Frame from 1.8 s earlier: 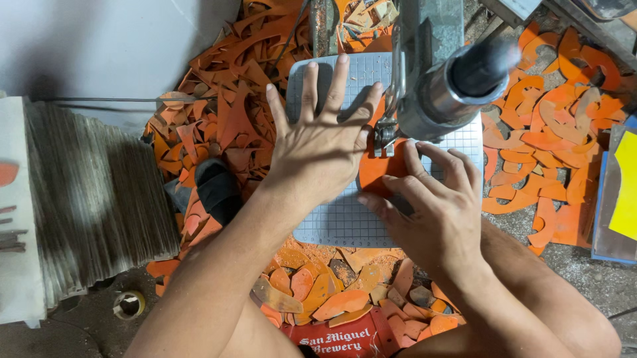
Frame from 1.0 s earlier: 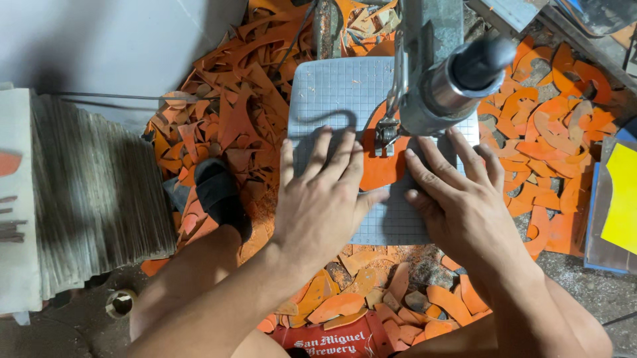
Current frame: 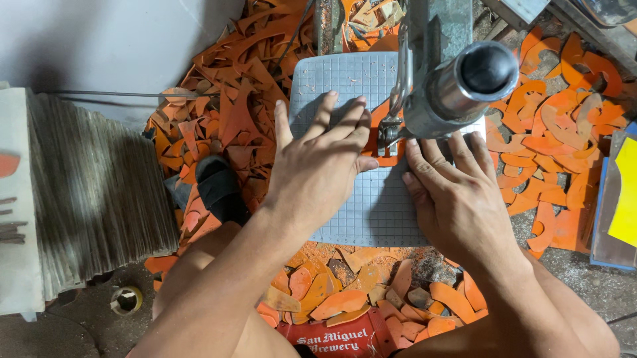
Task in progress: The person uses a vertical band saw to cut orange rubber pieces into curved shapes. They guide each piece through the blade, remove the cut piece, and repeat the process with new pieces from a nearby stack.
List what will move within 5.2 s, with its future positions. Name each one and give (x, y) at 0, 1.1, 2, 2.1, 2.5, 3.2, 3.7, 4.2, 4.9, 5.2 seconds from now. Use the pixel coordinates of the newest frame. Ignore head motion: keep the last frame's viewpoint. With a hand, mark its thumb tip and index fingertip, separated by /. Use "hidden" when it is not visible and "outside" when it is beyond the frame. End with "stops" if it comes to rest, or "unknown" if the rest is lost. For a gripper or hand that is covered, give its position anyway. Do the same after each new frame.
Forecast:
curved orange rubber piece: (380, 129) (381, 94) hidden hidden hidden hidden hidden hidden hidden hidden
curved orange rubber piece: hidden hidden hidden hidden hidden hidden hidden (424, 270) (404, 188) (409, 177)
left hand: (376, 160)/(365, 126) (363, 100)/(374, 74) (226, 104)/(224, 100) (220, 109)/(218, 107) (204, 127)/(203, 126) (238, 137)/(237, 132) (250, 139)/(249, 132) (272, 143)/(267, 148) (363, 223)/(360, 186) (370, 213)/(366, 184)
right hand: (408, 179)/(410, 141) (399, 162)/(406, 137) (432, 199)/(434, 181) (408, 202)/(409, 185) (362, 191)/(365, 177) (337, 189)/(343, 176) (342, 241)/(346, 224) (423, 280)/(421, 204) (442, 210)/(445, 164) (445, 190)/(449, 152)

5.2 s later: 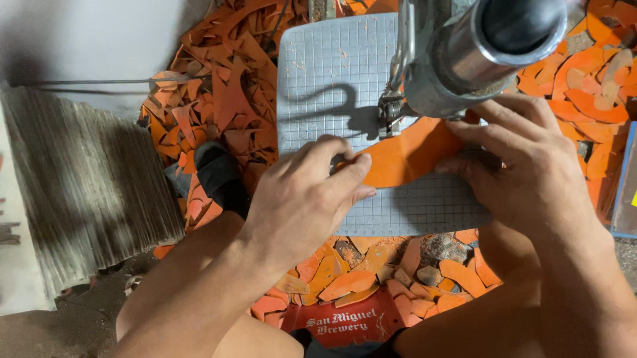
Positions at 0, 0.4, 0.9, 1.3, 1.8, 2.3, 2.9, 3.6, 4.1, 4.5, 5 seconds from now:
curved orange rubber piece: (410, 155) (407, 149) (401, 152) (395, 150) (388, 143) (388, 138) (388, 133) (387, 142) (384, 131) (381, 125) (382, 117)
left hand: (369, 195)/(364, 164) (373, 188)/(361, 154) (354, 166)/(353, 153) (344, 148)/(343, 117) (345, 125)/(331, 90) (349, 91)/(328, 84) (381, 161)/(350, 103) (367, 126)/(376, 75) (362, 114)/(382, 57) (396, 169)/(354, 125) (386, 165)/(359, 112)
right hand: (450, 167)/(454, 125) (444, 159)/(458, 122) (434, 168)/(453, 128) (411, 174)/(447, 147) (397, 168)/(438, 151) (410, 187)/(426, 142) (420, 201)/(425, 167) (376, 194)/(400, 173) (359, 176)/(390, 161) (408, 177)/(423, 124) (407, 166)/(408, 124)

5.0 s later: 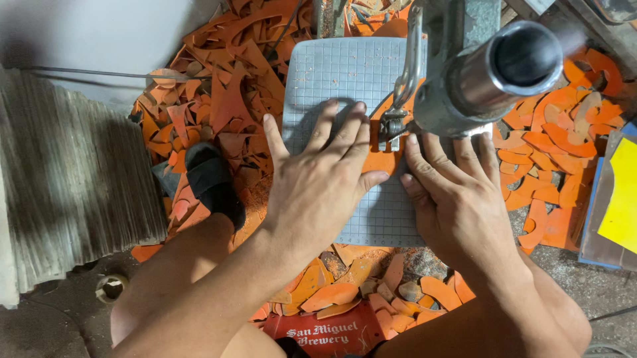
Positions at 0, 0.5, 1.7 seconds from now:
curved orange rubber piece: (384, 131) (385, 122) (385, 101)
left hand: (385, 177)/(362, 125) (383, 157)/(371, 109) (376, 125)/(378, 84)
right hand: (405, 179)/(409, 140) (407, 170)/(410, 133) (405, 155)/(412, 139)

